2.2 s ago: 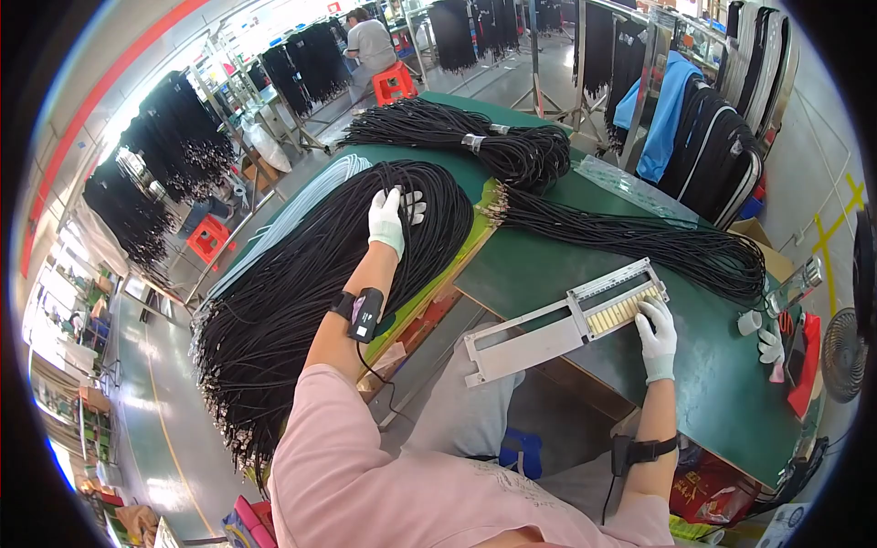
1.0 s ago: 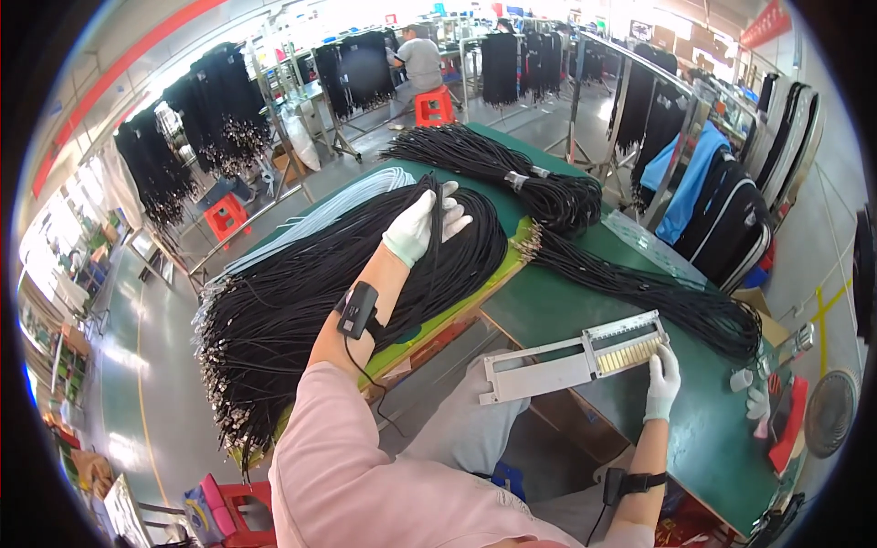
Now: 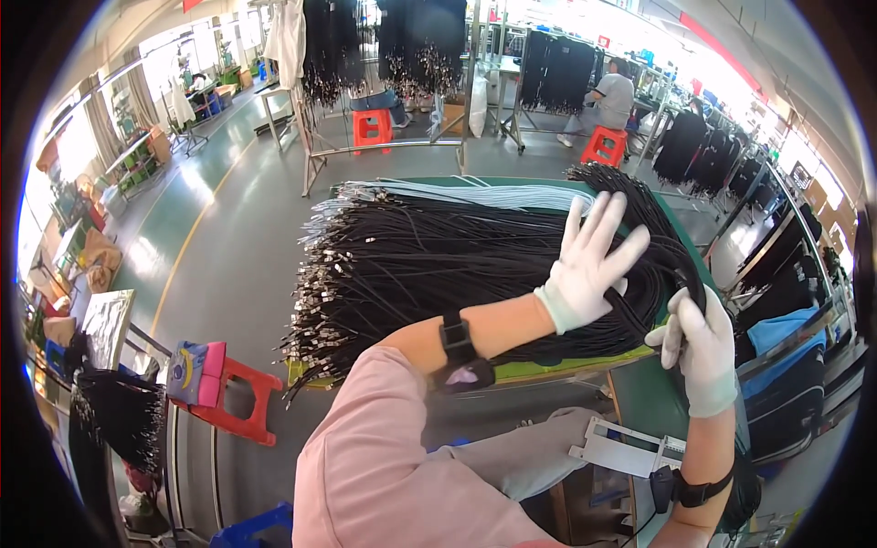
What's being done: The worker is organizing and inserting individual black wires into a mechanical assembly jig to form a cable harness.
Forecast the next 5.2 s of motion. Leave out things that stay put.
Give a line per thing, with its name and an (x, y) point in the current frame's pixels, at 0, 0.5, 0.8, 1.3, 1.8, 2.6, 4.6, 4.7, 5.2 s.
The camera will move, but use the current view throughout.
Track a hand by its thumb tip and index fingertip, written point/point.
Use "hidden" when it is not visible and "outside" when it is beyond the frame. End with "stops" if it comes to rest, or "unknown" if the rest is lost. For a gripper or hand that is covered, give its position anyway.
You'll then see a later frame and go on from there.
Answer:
small bunch of black cables: (644, 260) (607, 273) (590, 265) (616, 309) (652, 314) (638, 323) (640, 472) (661, 526) (669, 544)
left hand: (619, 276)/(641, 248) (486, 245)/(489, 235) (446, 218)/(449, 202) (452, 248)/(455, 234) (443, 255)/(437, 235) (440, 264)/(424, 218) (595, 357)/(603, 342) (647, 417)/(656, 404) (650, 449)/(679, 427)
right hand: (695, 295)/(680, 306) (770, 314)/(756, 318) (801, 324)/(789, 330) (803, 338)/(789, 345) (823, 341)/(808, 347) (838, 317)/(822, 322) outside unknown

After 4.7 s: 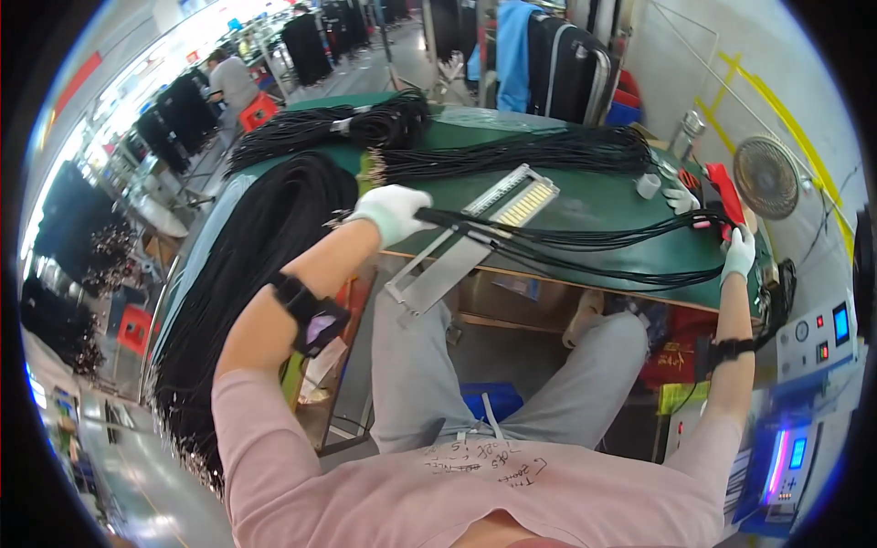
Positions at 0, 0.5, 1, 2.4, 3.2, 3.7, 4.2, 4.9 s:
metal assembly jig: (473, 238) (472, 241) (473, 266) (482, 267) stops
small bunch of black cables: (569, 247) (601, 241) (607, 257) (596, 247) (603, 253) (612, 257) (602, 249) (610, 254)
left hand: (417, 230)/(412, 214) (469, 233)/(463, 194) (446, 284)/(440, 247) (474, 242)/(463, 240) (456, 240)/(458, 235) (493, 267)/(491, 250) (472, 247)/(469, 248) (451, 237)/(452, 236)
right hand: (722, 222)/(726, 214) (553, 241)/(566, 204) (529, 236)/(537, 225) (521, 251)/(521, 243) (517, 247)/(516, 242) (522, 238)/(526, 234) (493, 254)/(499, 247) (526, 246)/(529, 247)

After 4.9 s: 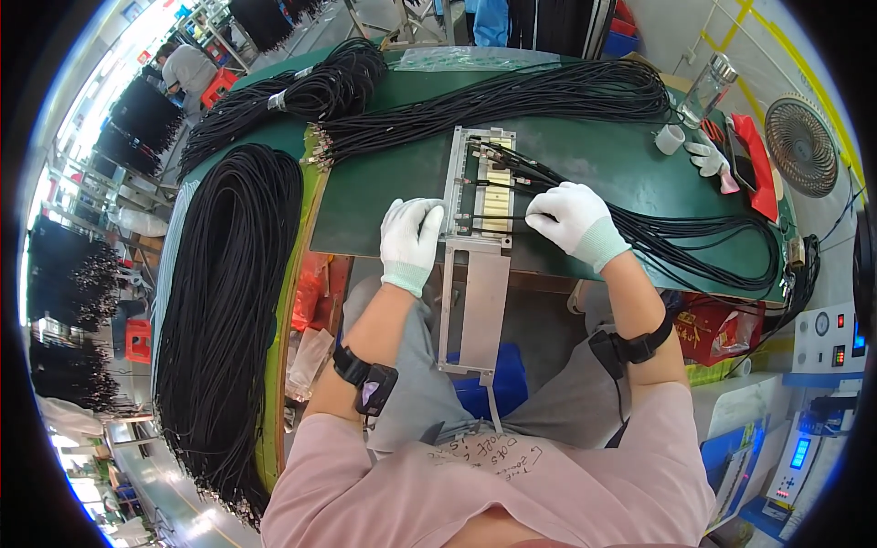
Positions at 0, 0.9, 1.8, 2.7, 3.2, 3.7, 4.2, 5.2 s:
small bunch of black cables: (641, 233) (639, 234) (645, 233) (641, 235) (642, 232) (619, 220) (628, 227) (646, 233)
left hand: (437, 211)/(438, 208) (489, 238)/(491, 215) (446, 219)/(441, 221) (457, 212)/(456, 200) (490, 230)/(490, 208) (479, 210)/(470, 210) (492, 211)/(478, 215) (442, 193)/(440, 191)
right hand: (534, 219)/(538, 219) (528, 198)/(533, 191) (485, 233)/(491, 225) (527, 213)/(532, 213) (529, 187)/(536, 182) (488, 221)/(494, 211) (501, 222)/(507, 211) (532, 202)/(533, 202)

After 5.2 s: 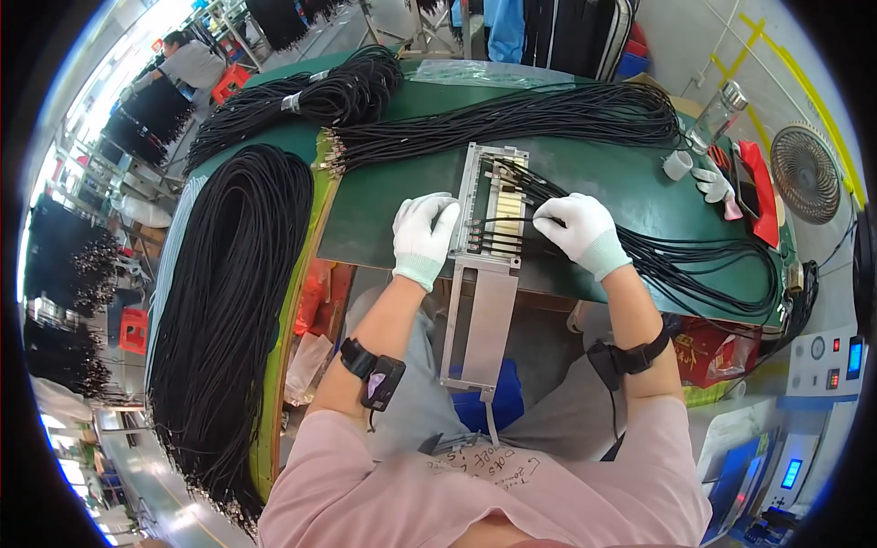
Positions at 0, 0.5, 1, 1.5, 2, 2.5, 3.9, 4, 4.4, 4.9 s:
left hand: (452, 208)/(450, 205) (457, 212)/(459, 207) (503, 243)/(504, 223) (481, 216)/(476, 213) (465, 209)/(459, 220) (453, 204)/(450, 204) (496, 219)/(490, 206) (499, 222)/(490, 214) (458, 195)/(451, 200) (450, 195)/(449, 195)
right hand: (540, 222)/(542, 222) (541, 225)/(545, 227) (537, 222)/(546, 220) (540, 209)/(548, 203) (519, 223)/(523, 213) (529, 213)/(533, 210) (521, 215)/(528, 207) (509, 231)/(516, 221) (532, 209)/(536, 206) (536, 209)/(539, 208)

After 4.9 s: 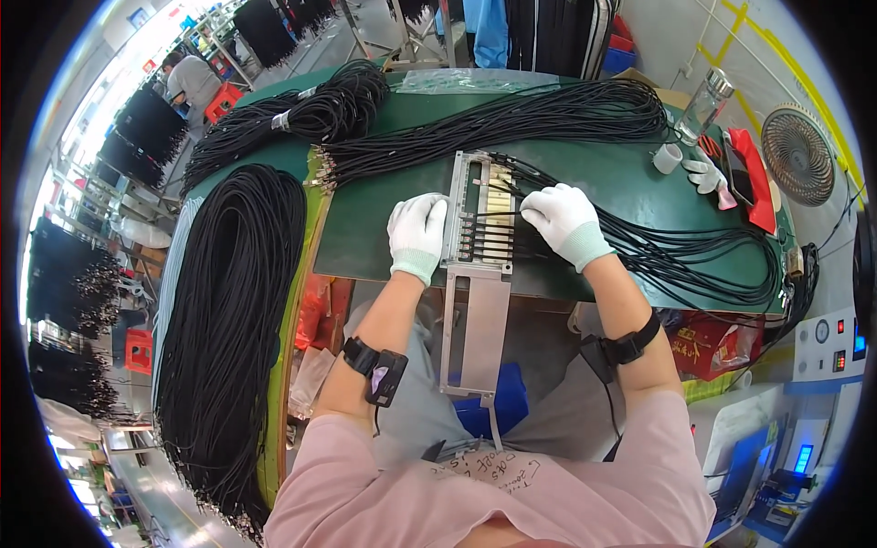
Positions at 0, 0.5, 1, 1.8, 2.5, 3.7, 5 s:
left hand: (441, 204)/(441, 204) (476, 218)/(474, 205) (494, 232)/(495, 218) (450, 201)/(446, 199) (480, 218)/(479, 204) (447, 195)/(446, 190) (502, 236)/(504, 225)
right hand: (527, 213)/(530, 212) (519, 214)/(522, 213) (529, 199)/(534, 193) (515, 212)/(518, 207) (521, 209)/(523, 207) (522, 200)/(521, 198) (555, 220)/(560, 214)

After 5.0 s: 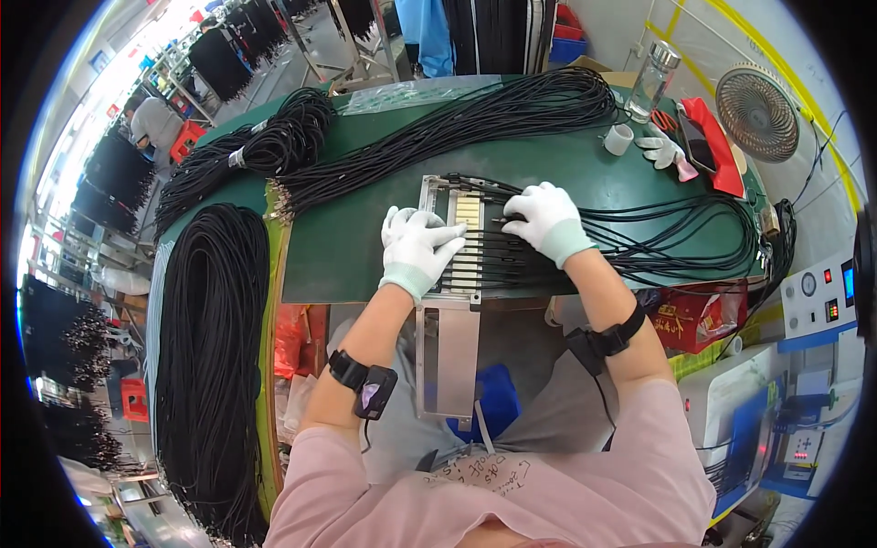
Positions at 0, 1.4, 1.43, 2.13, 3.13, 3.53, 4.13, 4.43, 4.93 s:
left hand: (459, 245)/(460, 233) (437, 224)/(437, 212) (446, 228)/(446, 214) (446, 220)/(440, 213) (416, 210)/(417, 211) (431, 212)/(430, 203) (453, 224)/(451, 211) (441, 212)/(434, 209) (442, 213)/(435, 211)
right hand: (511, 220)/(515, 213) (493, 223)/(497, 223) (491, 223)/(497, 223) (495, 214)/(502, 205) (497, 209)/(500, 207) (492, 210)/(497, 209) (505, 188)/(511, 182) (500, 189)/(507, 186) (464, 222)/(464, 211)

